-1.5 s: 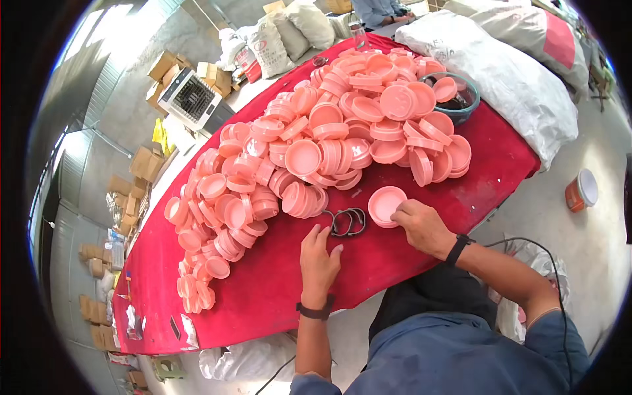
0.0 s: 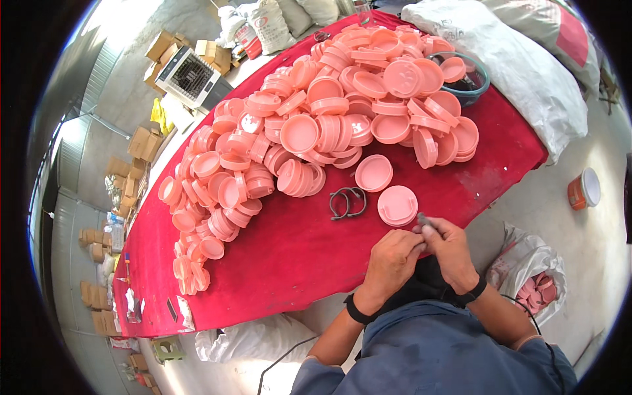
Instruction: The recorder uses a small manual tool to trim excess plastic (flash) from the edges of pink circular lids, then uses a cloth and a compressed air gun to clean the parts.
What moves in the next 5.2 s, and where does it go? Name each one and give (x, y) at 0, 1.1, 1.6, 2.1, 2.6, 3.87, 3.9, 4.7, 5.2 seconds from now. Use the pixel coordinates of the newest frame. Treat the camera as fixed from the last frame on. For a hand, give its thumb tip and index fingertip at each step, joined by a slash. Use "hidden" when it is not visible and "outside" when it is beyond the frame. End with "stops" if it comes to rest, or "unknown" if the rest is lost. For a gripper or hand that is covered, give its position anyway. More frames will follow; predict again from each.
pink plastic lid: (397, 205) (413, 232) (419, 248) (414, 264) (410, 302) (413, 276) (414, 275) (409, 254) (411, 248)
gray curved plastic handle: (426, 223) (435, 238) (429, 243) (427, 258) (421, 297) (427, 263) (428, 263) (430, 249) (428, 245)
left hand: (422, 246)/(421, 238) (413, 234)/(403, 215) (418, 239)/(415, 222) (414, 249)/(414, 233) (411, 290)/(412, 284) (413, 258)/(412, 252) (415, 258)/(413, 251) (403, 253)/(417, 226) (412, 243)/(416, 222)
right hand: (422, 229)/(414, 223) (440, 226)/(428, 225) (429, 231)/(428, 224) (427, 248)/(424, 241) (425, 295)/(422, 286) (422, 295)/(418, 286) (422, 294)/(417, 286) (419, 261)/(428, 244) (412, 256)/(425, 241)

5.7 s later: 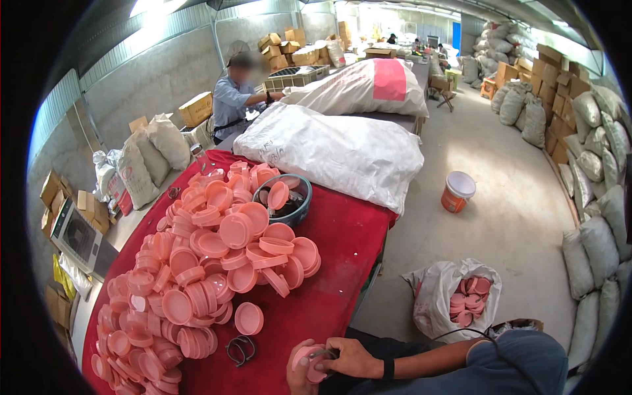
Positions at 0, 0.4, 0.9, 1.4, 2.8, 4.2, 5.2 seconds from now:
pink plastic lid: (312, 363) (305, 348) (358, 334) (468, 303) hidden hidden hidden
pink plastic lid: (249, 319) (249, 319) (249, 319) (249, 319) (269, 388) (301, 366) outside
gray curved plastic handle: (327, 355) (316, 355) (374, 332) hidden hidden hidden hidden
gray curved plastic handle: (248, 349) (248, 349) (248, 349) hidden (255, 333) (306, 354) (347, 389)
left hand: (304, 356)/(307, 339) (297, 348)/(298, 331) (347, 337)/(334, 319) (260, 337)/(243, 319) outside/(258, 387) (294, 361)/(282, 355) (340, 390)/(335, 384)
right hand: (317, 367)/(328, 359) (331, 381)/(316, 357) (372, 349)/(371, 331) (470, 308)/(477, 294) (263, 330)/(257, 319) (310, 345)/(302, 339) (355, 383)/(354, 380)

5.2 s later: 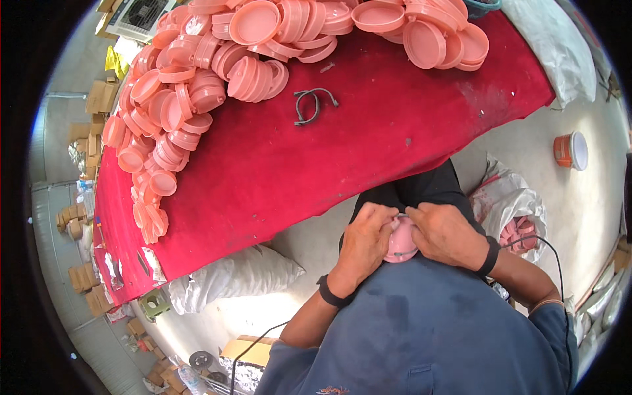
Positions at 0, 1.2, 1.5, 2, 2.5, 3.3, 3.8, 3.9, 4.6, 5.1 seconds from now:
pink plastic lid: (399, 239) (388, 216) (392, 210) (396, 201) (406, 193) (400, 187) (400, 164) (399, 154) (522, 233) hidden
pink plastic lid: (425, 43) (425, 43) (425, 43) (425, 43) (425, 43) (425, 43) (425, 43) (425, 43) (425, 43) (412, 56)
gray curved plastic handle: (413, 232) (406, 198) (413, 193) (414, 184) (423, 173) (422, 174) (423, 180) (415, 169) (527, 235) hidden
left hand: (395, 223)/(395, 212) (384, 196)/(382, 181) (394, 187)/(393, 177) (396, 180)/(390, 171) (400, 170)/(394, 162) (371, 161)/(409, 149) (405, 164)/(402, 139) (406, 158)/(390, 125) (474, 155)/(456, 118) (405, 56)/(397, 62)
right hand: (418, 229)/(418, 223) (415, 244)/(398, 236) (414, 238)/(409, 229) (411, 230)/(405, 218) (416, 223)/(411, 214) (407, 193)/(418, 161) (411, 196)/(414, 172) (408, 207)/(413, 163) (513, 235)/(530, 226) (476, 212)/(484, 203)

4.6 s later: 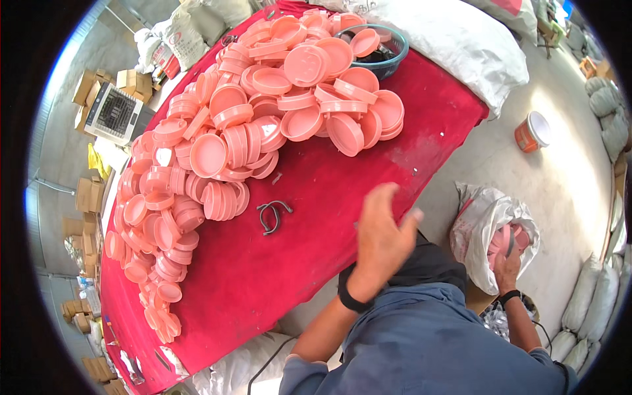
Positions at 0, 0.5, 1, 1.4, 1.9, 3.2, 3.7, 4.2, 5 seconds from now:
pink plastic lid: (345, 134) (337, 148) (309, 228) (286, 277) (288, 275) (319, 252) (325, 256) (326, 254) (320, 252)
gray curved plastic handle: (274, 204) (274, 204) (274, 204) (274, 204) (267, 194) (330, 242) (333, 245) (332, 244) (327, 243)
left hand: (417, 212)/(392, 185) (331, 150)/(328, 155) (277, 232)/(292, 219) (262, 281)/(275, 269) (265, 276)/(277, 264) (311, 243)/(302, 230) (322, 242)/(314, 228) (318, 241)/(313, 231) (311, 235)/(307, 228)
right hand: (498, 249)/(512, 233) (454, 246)/(458, 234) (391, 212)/(384, 204) (285, 204)/(277, 190) (286, 190)/(281, 186) (328, 232)/(318, 219) (327, 234)/(320, 226) (331, 233)/(333, 231) (326, 234)/(324, 229)

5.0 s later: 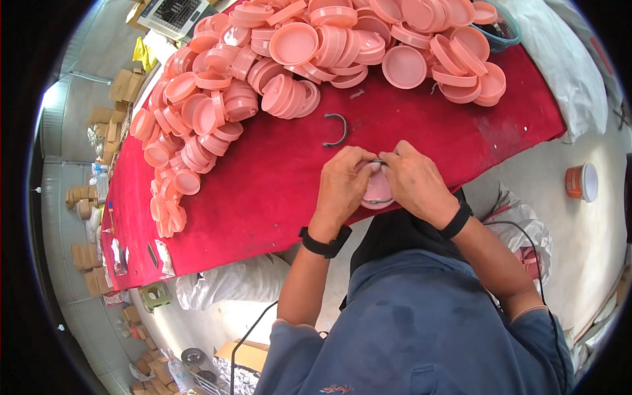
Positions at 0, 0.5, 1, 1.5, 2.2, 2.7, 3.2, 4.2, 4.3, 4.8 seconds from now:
pink plastic lid: (377, 186) (378, 181) (381, 178) (381, 181) (378, 176) (392, 171) (411, 169) (514, 229) (521, 258) hidden
gray curved plastic handle: (391, 178) (396, 164) (398, 161) (395, 160) (395, 172) (407, 174) (420, 176) (507, 228) (516, 256) hidden
left hand: (372, 165)/(370, 157) (373, 161)/(373, 151) (374, 157)/(371, 150) (373, 159)/(370, 153) (374, 160)/(370, 147) (389, 163)/(382, 150) (414, 161)/(407, 145) (470, 186)/(464, 159) (412, 132)/(410, 99) (387, 89)/(381, 85)
right hand: (389, 169)/(388, 164) (395, 205)/(389, 202) (393, 196)/(384, 191) (386, 200)/(381, 194) (391, 178)/(406, 163) (397, 180)/(412, 177) (413, 178)/(424, 172) (518, 239)/(518, 228) (522, 265)/(522, 262) (483, 274)/(482, 271)

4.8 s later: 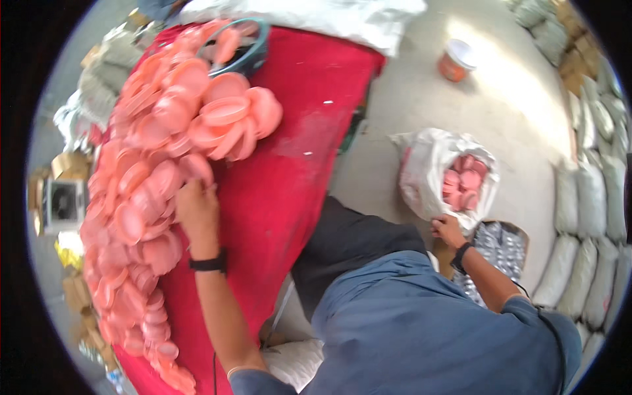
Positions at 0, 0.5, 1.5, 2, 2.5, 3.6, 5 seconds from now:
pink plastic lid: (196, 171) (219, 288) (243, 281) (257, 269) (252, 274) (256, 267) (249, 269)
gray curved plastic handle: (203, 254) (203, 254) (244, 249) (260, 252) (254, 264) (247, 258) (241, 254)
left hand: (211, 187)/(204, 189) (208, 294)/(211, 281) (223, 281)/(218, 265) (249, 259)/(238, 252) (253, 259)/(236, 250) (245, 250)/(242, 243) (243, 248)/(242, 241)
right hand: (434, 222)/(432, 221) (332, 200)/(327, 195) (237, 234)/(235, 239) (258, 244)/(253, 245) (254, 249)/(244, 244) (260, 248)/(246, 244) (273, 275)/(261, 274)

